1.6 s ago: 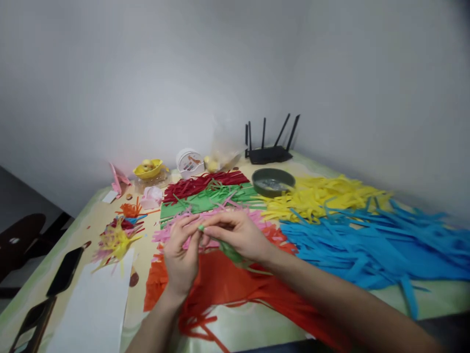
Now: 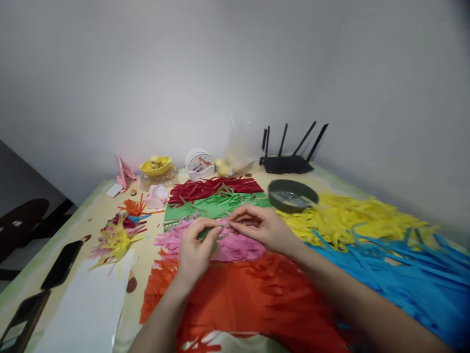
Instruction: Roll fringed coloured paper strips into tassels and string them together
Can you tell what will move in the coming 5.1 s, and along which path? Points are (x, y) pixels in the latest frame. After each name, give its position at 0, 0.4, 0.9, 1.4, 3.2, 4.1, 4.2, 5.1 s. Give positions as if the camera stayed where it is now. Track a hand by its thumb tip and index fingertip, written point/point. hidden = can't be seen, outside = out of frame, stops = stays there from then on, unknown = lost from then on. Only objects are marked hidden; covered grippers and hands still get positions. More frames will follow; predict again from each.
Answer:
green fringed paper tassel: (208, 242) (208, 249) (215, 251) (221, 253) (106, 251) stops
small clear plastic cap: (225, 225) (224, 231) (227, 230) (232, 233) hidden hidden hidden hidden
left hand: (219, 228)/(222, 231) (222, 233)/(227, 236) (224, 232)/(223, 236) (231, 237)/(226, 237) (148, 251)/(151, 245) (241, 337)/(234, 302) (240, 336)/(234, 305) (240, 333)/(236, 314)
right hand: (231, 227)/(230, 224) (227, 234)/(225, 231) (229, 230)/(226, 232) (232, 234)/(231, 236) (305, 170)/(289, 161) (259, 322)/(260, 322) (260, 330)/(258, 326) (259, 316)/(257, 318)

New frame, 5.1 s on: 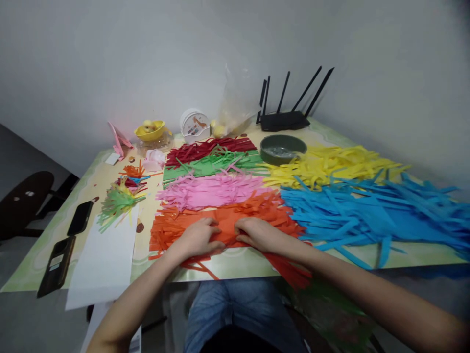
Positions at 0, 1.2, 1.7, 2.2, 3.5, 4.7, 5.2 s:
orange fringed paper sheet: (227, 227) (160, 171) (191, 185) (201, 174) (206, 177) (205, 172) (209, 181)
left hand: (224, 245)/(222, 237) (126, 171)/(129, 168) (181, 178)/(183, 178) (176, 174)/(182, 170) (189, 177)/(185, 180) (183, 180)/(190, 171) (195, 185)/(197, 184)
right hand: (240, 236)/(239, 238) (216, 250)/(211, 242) (194, 192)/(185, 161) (228, 164)/(217, 161) (223, 173)/(226, 176) (228, 168)/(219, 162) (227, 175)/(217, 173)

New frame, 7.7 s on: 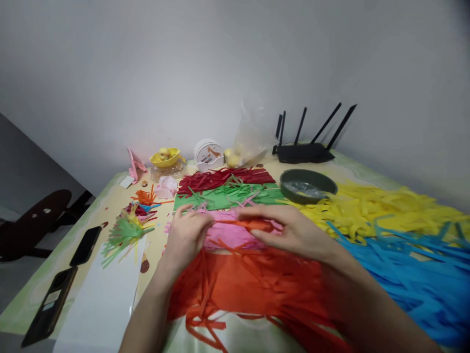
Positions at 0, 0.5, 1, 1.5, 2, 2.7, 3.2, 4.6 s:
orange fringed paper sheet: (232, 223) (217, 225) (216, 237) (190, 223) (197, 232) (211, 251) (214, 251) (215, 249)
left hand: (211, 224)/(217, 229) (206, 227)/(220, 220) (202, 210)/(205, 204) (168, 197)/(168, 196) (189, 203)/(185, 203) (223, 221)/(225, 222) (225, 220)/(222, 231) (220, 223)/(223, 223)
right hand: (254, 228)/(238, 217) (213, 231)/(219, 235) (203, 209)/(201, 205) (292, 172)/(295, 167) (294, 179)/(295, 178) (225, 224)/(222, 222) (226, 229)/(220, 224) (225, 219)/(224, 221)

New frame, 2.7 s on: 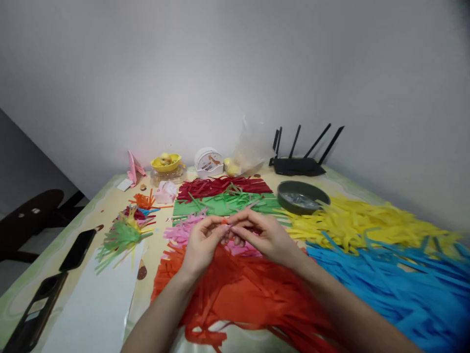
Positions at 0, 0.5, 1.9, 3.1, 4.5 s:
left hand: (232, 225)/(231, 226) (233, 224)/(229, 235) (226, 227)/(229, 227) (227, 228)/(228, 229) (236, 230)/(230, 232)
right hand: (233, 229)/(229, 227) (233, 233)/(228, 228) (231, 223)/(229, 225) (232, 224)/(231, 225) (242, 226)/(238, 229)

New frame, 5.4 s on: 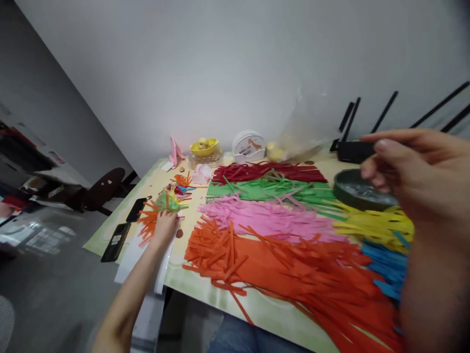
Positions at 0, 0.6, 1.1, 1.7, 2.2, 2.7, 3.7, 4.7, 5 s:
blue fringed paper sheet: hidden outside outside outside (453, 157) (272, 205) (256, 217) (262, 226) (259, 231)
left hand: (177, 218)/(178, 219) outside outside outside (385, 144)/(382, 151) (253, 216)/(259, 217) (221, 222)/(232, 226) (251, 227)/(243, 235) (237, 228)/(245, 226)
right hand: (378, 141)/(361, 141) outside outside outside outside (278, 218)/(265, 210) (302, 219)/(284, 229) (277, 227)/(287, 234) (294, 232)/(280, 234)

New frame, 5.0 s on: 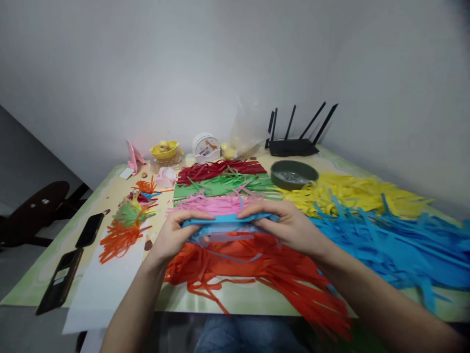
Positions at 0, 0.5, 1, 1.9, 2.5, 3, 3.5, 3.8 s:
blue fringed paper sheet: (224, 223) (224, 225) (229, 223) (229, 225) (228, 224) (229, 234) (227, 225) (230, 221)
left hand: (204, 225)/(211, 221) (210, 236)/(211, 238) (213, 225)/(209, 229) (212, 230)/(213, 222) (212, 229)/(216, 230) (222, 238)/(228, 239) (211, 228)/(225, 225) (207, 208)/(211, 206)
right hand: (250, 217)/(240, 221) (248, 223)/(244, 230) (247, 222)/(250, 228) (248, 224)/(239, 215) (246, 227)/(242, 228) (251, 233)/(234, 243) (227, 226)/(225, 232) (219, 207)/(213, 210)

